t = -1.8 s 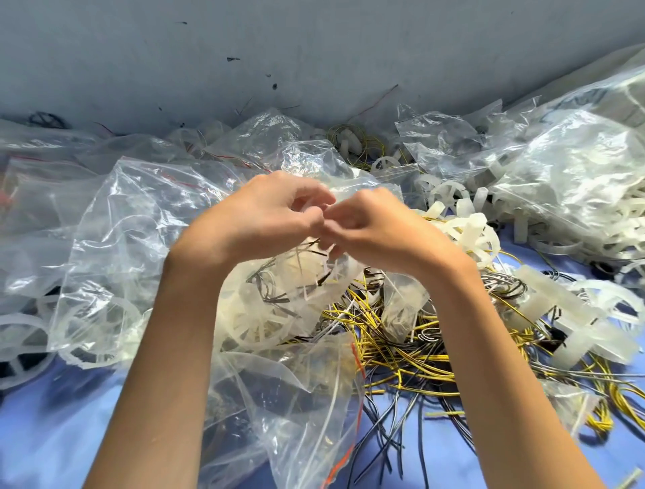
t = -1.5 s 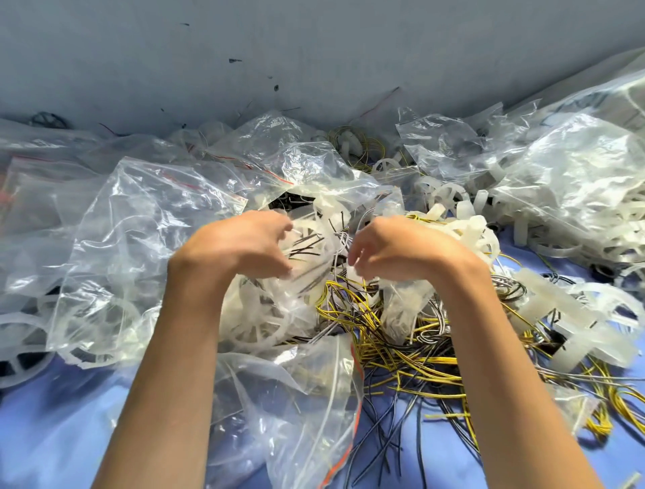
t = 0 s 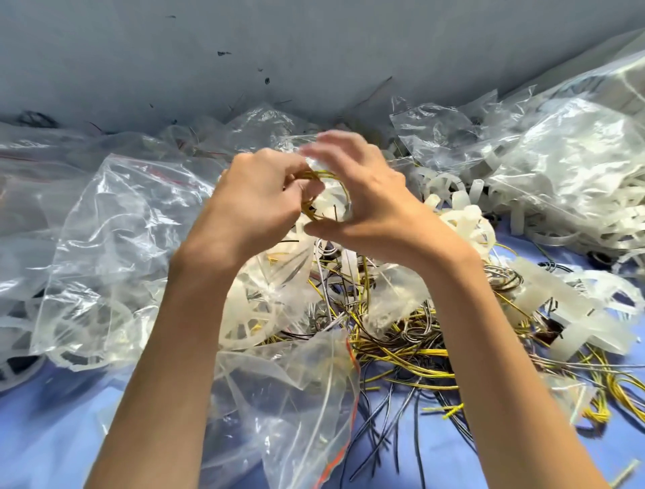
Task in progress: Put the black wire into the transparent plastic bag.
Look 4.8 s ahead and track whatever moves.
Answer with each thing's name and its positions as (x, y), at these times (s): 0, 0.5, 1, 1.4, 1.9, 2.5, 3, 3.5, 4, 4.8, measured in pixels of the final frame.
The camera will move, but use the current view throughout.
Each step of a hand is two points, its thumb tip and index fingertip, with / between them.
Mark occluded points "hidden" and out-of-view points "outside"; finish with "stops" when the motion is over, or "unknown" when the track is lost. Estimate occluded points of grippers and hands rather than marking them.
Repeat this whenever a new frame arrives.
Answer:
large clear zip bag with white plastic wheels: (267, 287) (267, 287) (254, 287) (264, 278) (255, 278) (255, 280) (262, 285) (266, 282) (260, 284) (256, 284)
looped yellow wire: (324, 194) (309, 178) (311, 208) (302, 201) (256, 250) (259, 269) (263, 273) (263, 272) (267, 277) (237, 291)
left hand: (315, 175)/(315, 185) (298, 175)/(292, 185) (271, 244)/(283, 239) (294, 209)/(311, 189) (295, 178)/(316, 165) (296, 181)/(334, 168) (301, 201)/(332, 208) (294, 208)/(311, 193) (299, 203)/(335, 194) (300, 199)/(337, 192)
right hand: (307, 223)/(300, 144) (346, 171)/(333, 163) (340, 179)/(335, 178) (310, 179)/(304, 189) (304, 207)/(289, 221) (309, 226)/(304, 233) (290, 252)/(291, 257) (315, 246)/(311, 235) (331, 250)/(312, 255) (305, 268)/(298, 277)

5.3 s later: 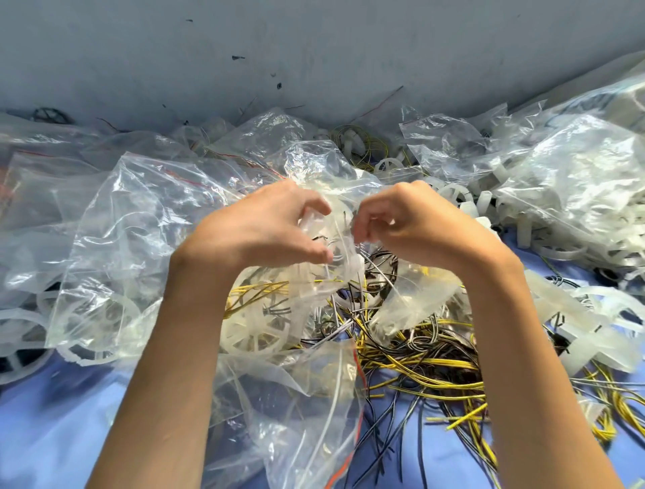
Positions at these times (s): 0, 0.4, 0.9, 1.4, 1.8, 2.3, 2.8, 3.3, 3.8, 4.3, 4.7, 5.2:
large clear zip bag with white plastic wheels: (277, 287) (275, 295) (270, 291) (270, 292) (269, 292) (280, 296) (288, 296) (273, 287) (273, 287) (263, 282) (266, 282) (282, 287)
black wire with black ring: hidden hidden hidden (385, 288) (385, 277) (364, 250) (356, 249) (326, 215) (346, 221) (246, 268) (246, 268) hidden
left hand: (335, 255)/(337, 213) (285, 287)/(301, 277) (254, 271)/(272, 270) (276, 271)/(280, 267) (286, 268)/(284, 264) (362, 239)/(341, 255) (356, 245)/(320, 251) (326, 207)/(312, 222) (329, 213)/(330, 217) (300, 188)/(324, 182) (293, 186)/(310, 172) (358, 236)/(356, 206)
right hand: (373, 225)/(347, 241) (364, 291)/(344, 240) (370, 283)/(357, 245) (389, 293)/(371, 280) (370, 264)/(356, 253) (360, 231)/(348, 240) (353, 233)/(346, 238) (356, 256)/(347, 242) (337, 230)/(340, 221) (319, 253)/(289, 236) (326, 289)/(310, 282) (348, 272)/(353, 254)

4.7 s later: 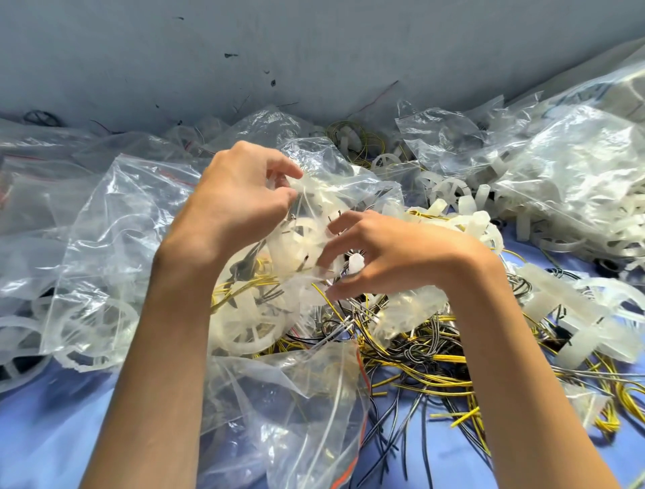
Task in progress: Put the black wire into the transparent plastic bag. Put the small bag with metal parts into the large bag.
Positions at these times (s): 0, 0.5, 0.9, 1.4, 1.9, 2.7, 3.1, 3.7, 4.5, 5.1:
large clear zip bag with white plastic wheels: (264, 282) (281, 287) (287, 306) (299, 291) stops
small clear bag with metal parts: (408, 311) (408, 311) (417, 292) (371, 210) (356, 182) (370, 117) (366, 164) (357, 146) (361, 184) (371, 181)
left hand: (290, 184)/(307, 169) (357, 233)/(354, 203) (429, 271)/(404, 259) (350, 144)/(365, 160) (311, 121)/(355, 129) (373, 211)/(382, 190) (378, 200)/(375, 203) (357, 170)/(357, 172) (358, 188)/(341, 151) (362, 109)/(347, 126)
right hand: (326, 288)/(310, 281) (348, 270)/(352, 251) (395, 230)/(384, 237) (380, 178)/(380, 153) (380, 189)/(371, 174) (370, 199)/(361, 174) (380, 158)/(388, 190) (379, 177)/(376, 191) (374, 200)/(368, 150) (374, 165)/(385, 172)

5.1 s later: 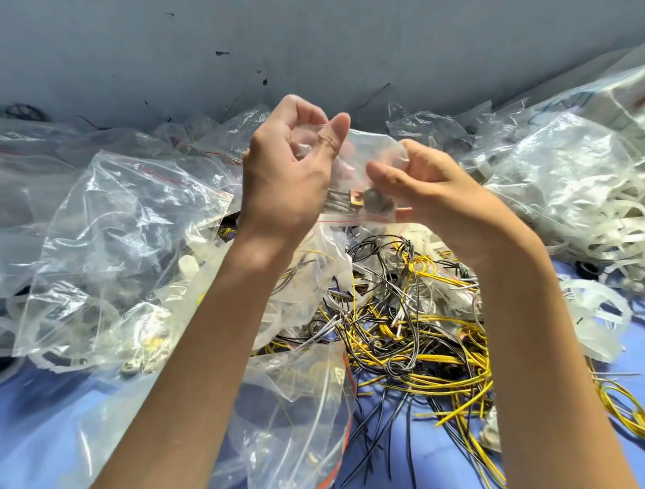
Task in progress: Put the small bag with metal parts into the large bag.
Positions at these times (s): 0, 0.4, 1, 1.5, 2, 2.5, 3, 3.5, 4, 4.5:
large clear zip bag with white plastic wheels: (297, 285) (297, 285) (297, 285) (274, 289) (282, 285) (287, 288) (285, 290) (278, 280) (290, 285) (295, 294)
small clear bag with metal parts: (355, 181) (358, 187) (375, 194) (355, 202) (355, 238) (315, 272) (303, 288) (289, 271) (309, 299) (309, 299)
left hand: (349, 110)/(333, 127) (364, 193)/(345, 150) (348, 196)/(335, 191) (308, 240)/(311, 236) (330, 232)/(330, 184) (355, 219)/(355, 187) (346, 217)/(356, 190) (332, 188)/(343, 175) (332, 171)/(336, 180) (347, 192)/(333, 229)
right hand: (361, 166)/(371, 173) (367, 155)/(376, 156) (378, 192)/(374, 180) (359, 198)/(350, 190) (345, 248)/(350, 246) (331, 252)/(334, 262) (322, 269)/(312, 273) (310, 258)/(296, 264) (330, 218)/(336, 257) (349, 232)/(344, 254)

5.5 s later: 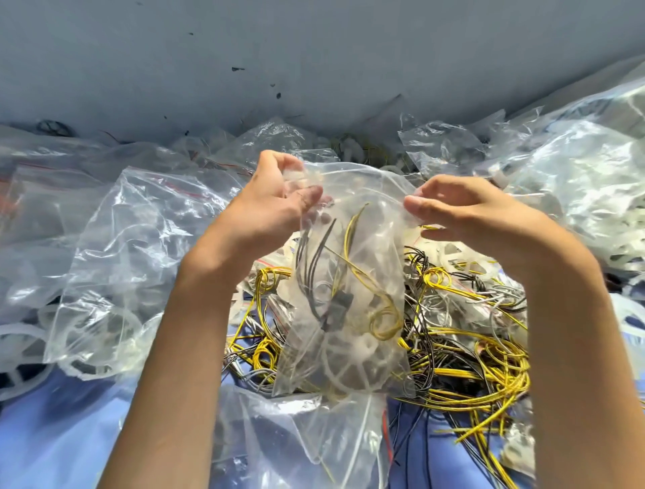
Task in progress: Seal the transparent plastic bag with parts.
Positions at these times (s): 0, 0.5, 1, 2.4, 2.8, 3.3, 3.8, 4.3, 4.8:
large clear zip bag with white plastic wheels: (348, 282) (358, 266) (354, 240) (355, 245) (348, 245) (337, 241) (342, 251) (344, 255) (348, 259)
looped yellow wire: (368, 287) (368, 279) (365, 261) (364, 262) (360, 260) (347, 261) (353, 266) (354, 273) (356, 277)
black wire with black ring: (338, 307) (348, 300) (346, 297) (345, 309) (343, 311) (330, 309) (334, 315) stops
small clear bag with metal parts: (358, 292) (365, 271) (366, 250) (373, 250) (363, 255) (356, 252) (365, 259) (366, 263) (369, 267)
left hand: (321, 185)/(309, 168) (308, 169)/(311, 170) (297, 136)/(286, 112) (282, 152)/(296, 152) (296, 144)/(305, 155) (282, 140)/(279, 141) (307, 161)/(310, 158) (311, 160)/(311, 159) (338, 170)/(329, 166)
right hand: (399, 201)/(403, 211) (423, 158)/(434, 156) (439, 147)/(448, 137) (446, 157)/(443, 165) (427, 166)/(421, 173) (416, 162)/(422, 164) (413, 173)/(419, 173) (397, 183)/(402, 186) (389, 190)/(399, 181)

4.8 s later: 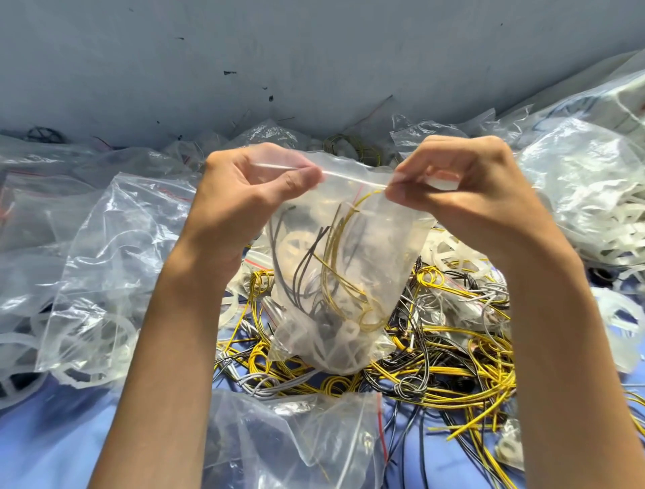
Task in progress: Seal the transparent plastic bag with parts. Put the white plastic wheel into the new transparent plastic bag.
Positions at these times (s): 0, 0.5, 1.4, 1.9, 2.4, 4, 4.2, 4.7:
large clear zip bag with white plastic wheels: hidden (335, 270) (346, 273) (346, 272) (352, 276) (555, 193) stops
left hand: (328, 172)/(319, 169) (335, 188)/(312, 175) (338, 177)/(299, 168) (338, 171)/(293, 164) (353, 186)/(323, 172) (340, 157)/(332, 152) (339, 161)/(335, 160) (385, 207)/(378, 207)
right hand: (379, 191)/(388, 182) (361, 186)/(359, 178) (366, 179)/(365, 179) (384, 180)/(377, 180) (366, 185)/(368, 191) (461, 209)/(503, 179) (465, 216)/(476, 213) (344, 451)/(300, 417)

